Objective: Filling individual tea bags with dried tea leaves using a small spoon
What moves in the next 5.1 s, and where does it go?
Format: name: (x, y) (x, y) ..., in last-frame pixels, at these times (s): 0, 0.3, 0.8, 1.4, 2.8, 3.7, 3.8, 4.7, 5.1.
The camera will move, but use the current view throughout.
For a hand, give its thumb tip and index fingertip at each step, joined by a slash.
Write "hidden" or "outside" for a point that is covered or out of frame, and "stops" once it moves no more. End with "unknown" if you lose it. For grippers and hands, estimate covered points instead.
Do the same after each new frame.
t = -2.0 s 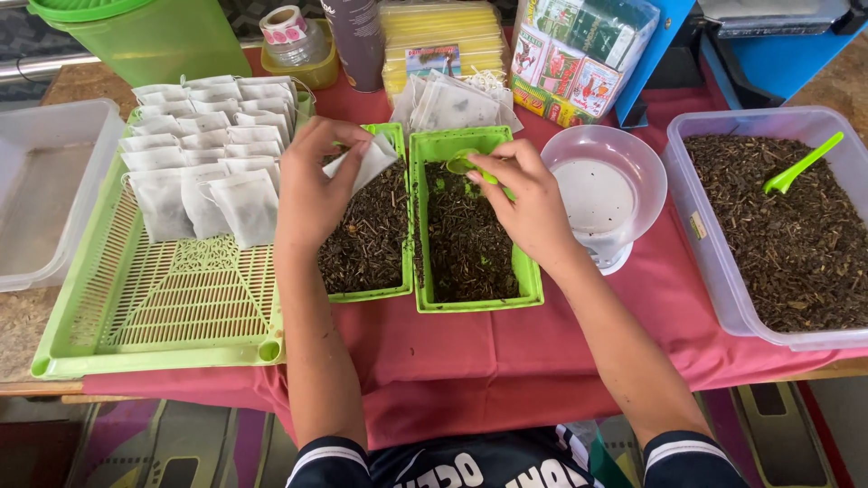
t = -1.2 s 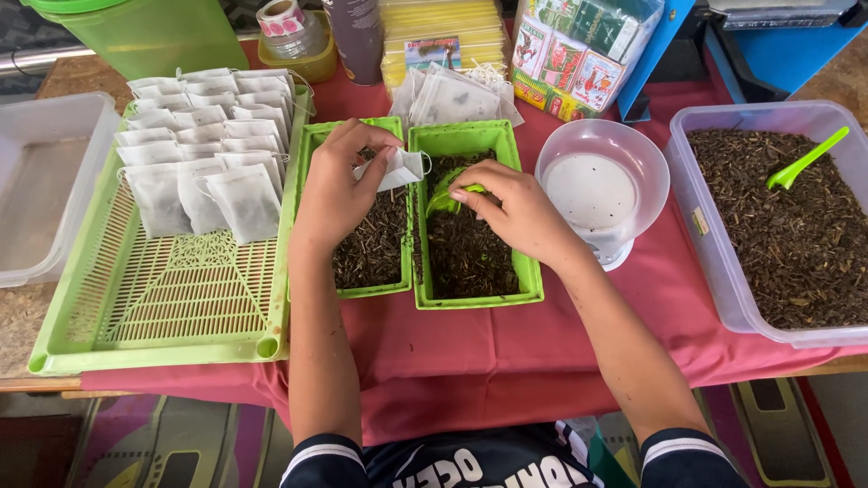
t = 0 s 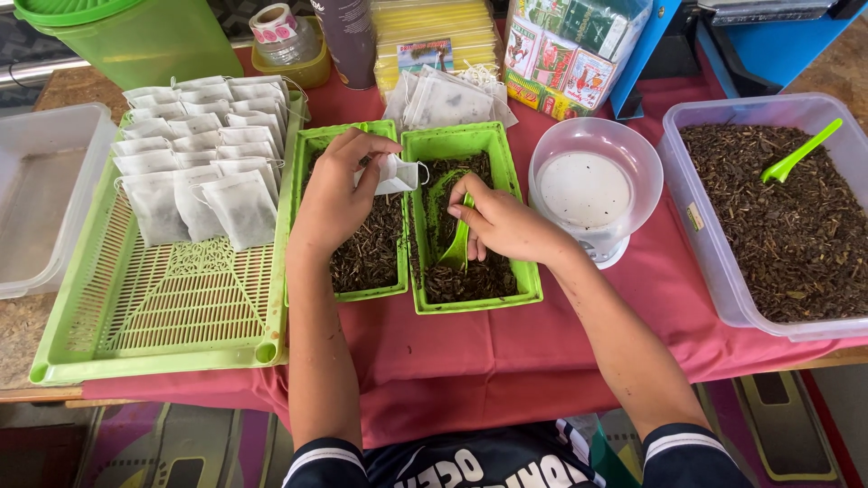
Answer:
white drawstring tea bag: (395, 175) (396, 176) (388, 187) (387, 209) (432, 223) stops
small green plastic spoon: (458, 240) (459, 236) (460, 216) (474, 187) (496, 171) (491, 176) (489, 177) (480, 182) (477, 182)
left hand: (379, 160)/(398, 149) (384, 165)/(398, 152) (391, 171)/(400, 161) (393, 183)/(399, 173) (455, 201)/(467, 177) (444, 235)/(444, 162) (444, 231)/(446, 164) (451, 236)/(452, 165) (461, 241)/(453, 150)
right hand: (457, 212)/(453, 208) (458, 206)/(451, 204) (474, 177)/(469, 177) (507, 151)/(501, 150) (529, 144)/(529, 129) (517, 146)/(516, 134) (514, 147)/(513, 134) (497, 156)/(492, 142) (494, 155)/(486, 147)

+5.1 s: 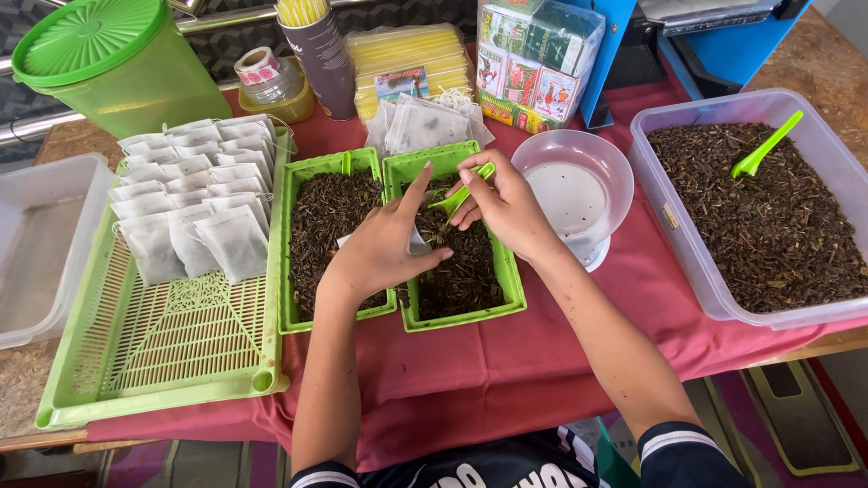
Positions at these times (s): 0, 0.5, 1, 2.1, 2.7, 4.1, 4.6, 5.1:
white drawstring tea bag: (415, 243) (412, 245) (422, 235) (426, 214) (435, 234) (426, 212) (422, 213) (390, 197)
small green plastic spoon: (454, 199) (456, 198) (449, 201) (449, 189) (451, 199) (476, 171) (470, 171) (454, 194)
left hand: (442, 256)/(428, 171) (425, 272)/(419, 179) (434, 249)/(433, 172) (435, 232)/(419, 168) (449, 258)/(439, 194) (436, 226)/(421, 159) (434, 214)/(416, 145) (398, 207)/(378, 138)
right hand: (467, 173)/(460, 165) (468, 172)/(462, 163) (454, 180)/(447, 174) (453, 192)/(437, 184) (448, 204)/(438, 195) (497, 169)/(493, 160) (495, 165)/(492, 158) (461, 189)/(452, 184)

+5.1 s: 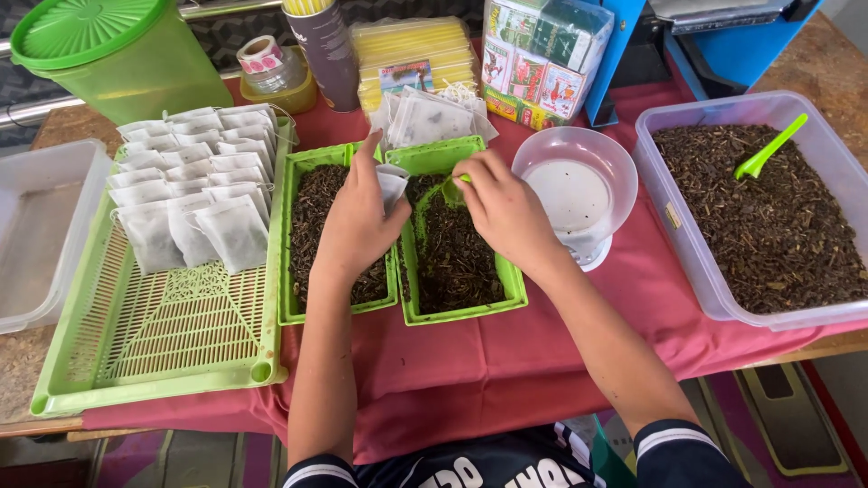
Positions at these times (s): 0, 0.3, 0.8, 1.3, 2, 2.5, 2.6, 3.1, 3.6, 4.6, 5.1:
white drawstring tea bag: (392, 190) (403, 201) (397, 203) (392, 213) (390, 198) (389, 186) (392, 189) (393, 188) (397, 186) (404, 208) (411, 226)
small green plastic spoon: (456, 188) (457, 196) (460, 197) (452, 208) (440, 243) (446, 220) (451, 212) (446, 214) (445, 242) (464, 202) (490, 176)
left hand: (400, 200)/(381, 130) (419, 207)/(399, 171) (420, 206)/(404, 191) (398, 204)/(399, 189) (381, 175)/(385, 155) (375, 172)/(378, 149) (378, 174)/(380, 150) (380, 177)/(385, 150) (383, 177)/(386, 149) (399, 184)/(413, 175) (417, 200)/(426, 186)
right hand: (463, 183)/(455, 178) (462, 188)/(459, 182) (463, 188)/(459, 184) (455, 199)/(451, 193) (441, 217)/(431, 214) (458, 189)/(451, 193) (465, 179)/(461, 182) (453, 217)/(439, 209) (441, 229)/(441, 217) (479, 167)/(477, 149) (523, 141)/(525, 130)

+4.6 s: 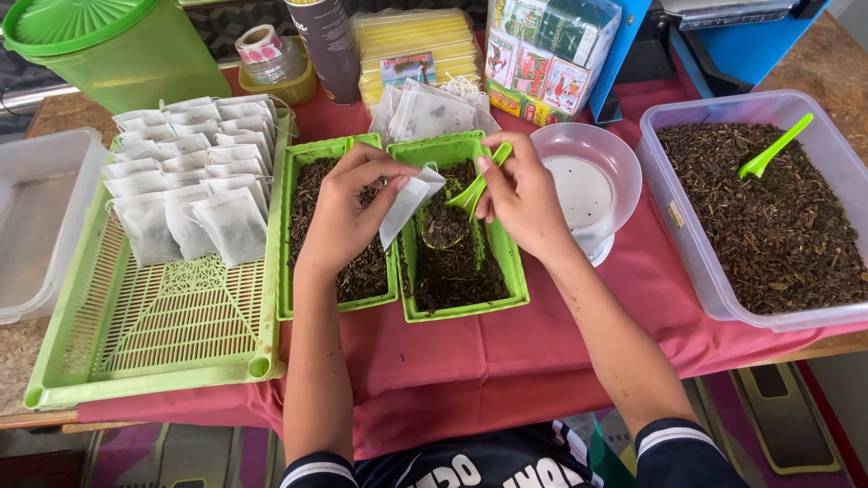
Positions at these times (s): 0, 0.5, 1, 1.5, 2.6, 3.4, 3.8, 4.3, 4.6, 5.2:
white drawstring tea bag: (408, 203) (415, 222) (426, 224) (431, 227) (431, 217) (429, 213) (431, 211) (432, 209) (416, 190) (419, 193)
small green plastic spoon: (468, 198) (495, 172) (503, 162) (505, 157) (496, 149) (490, 148) (491, 147) (499, 140) (499, 154) (495, 167)
left hand: (403, 178)/(417, 169) (421, 196)/(431, 181) (425, 200)/(441, 184) (433, 196)/(449, 177) (422, 183)/(422, 127) (419, 178)/(414, 121) (418, 177)/(411, 120) (416, 177)/(409, 119) (402, 164)/(398, 123) (400, 164)/(400, 130)
right hand: (484, 163)/(483, 144) (530, 137)/(532, 125) (541, 130)/(542, 123) (544, 131)/(547, 121) (541, 134)/(546, 129) (535, 143)/(539, 132) (535, 143)/(537, 135) (552, 142)/(557, 131) (535, 135)/(543, 127) (533, 135)/(534, 132)

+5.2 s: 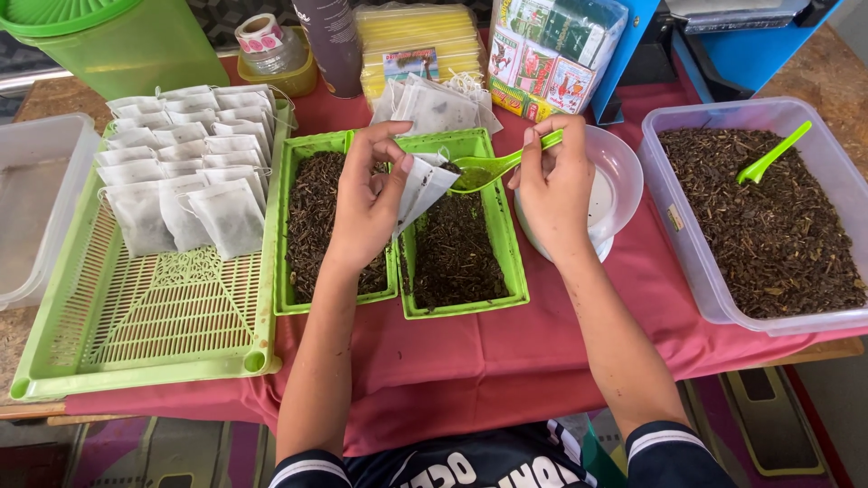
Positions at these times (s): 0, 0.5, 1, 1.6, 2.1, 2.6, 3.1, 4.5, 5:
white drawstring tea bag: (422, 190) (425, 190) (419, 178) (417, 175) (412, 178) (410, 176) (418, 197) (428, 196) (428, 192)
small green plastic spoon: (498, 165) (498, 167) (496, 169) (447, 233) (458, 249) (464, 232) (496, 182) (481, 142) (477, 130)
left hand: (403, 160)/(404, 125) (411, 167)/(421, 133) (393, 160)/(398, 129) (388, 152)/(389, 125) (389, 152)/(391, 127) (386, 151)/(390, 125) (412, 171)/(415, 148) (406, 167)/(416, 136) (404, 164)/(411, 131)
right hand: (537, 135)/(539, 131) (539, 133)/(540, 127) (532, 136)/(534, 127) (454, 212)/(446, 210) (462, 222)/(454, 221) (484, 193)/(469, 186) (530, 157)/(524, 144) (529, 136)/(526, 120) (522, 140)/(519, 132)

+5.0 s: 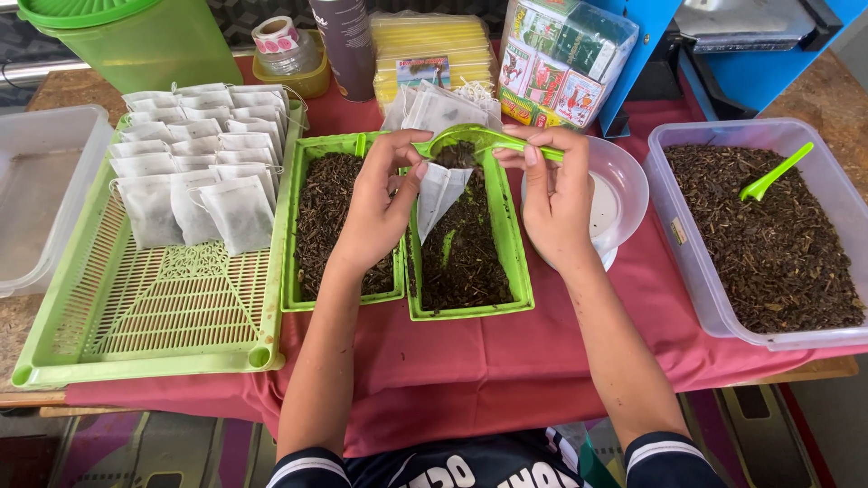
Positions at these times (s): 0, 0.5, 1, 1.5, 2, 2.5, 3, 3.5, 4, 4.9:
white drawstring tea bag: (439, 197) (433, 183) (434, 185) (404, 160) (405, 161) (400, 159) stops
small green plastic spoon: (491, 138) (506, 193) (466, 242) (450, 230) (450, 219) (436, 187) (431, 182) (439, 179) (441, 178) (434, 207)
left hand: (416, 168)/(426, 136) (405, 159)/(414, 130) (402, 157)/(408, 125) (368, 138)/(367, 112) (367, 138)/(366, 112) (364, 138)/(361, 112) (357, 135)/(355, 112) stops
right hand: (534, 149)/(532, 141) (530, 160)/(540, 131) (469, 214)/(463, 186) (460, 200)/(451, 191) (465, 189)/(461, 183) (463, 189)/(450, 177) (446, 202)/(428, 185) (458, 196)/(444, 179) (458, 191)/(445, 174) (467, 189)/(451, 181)

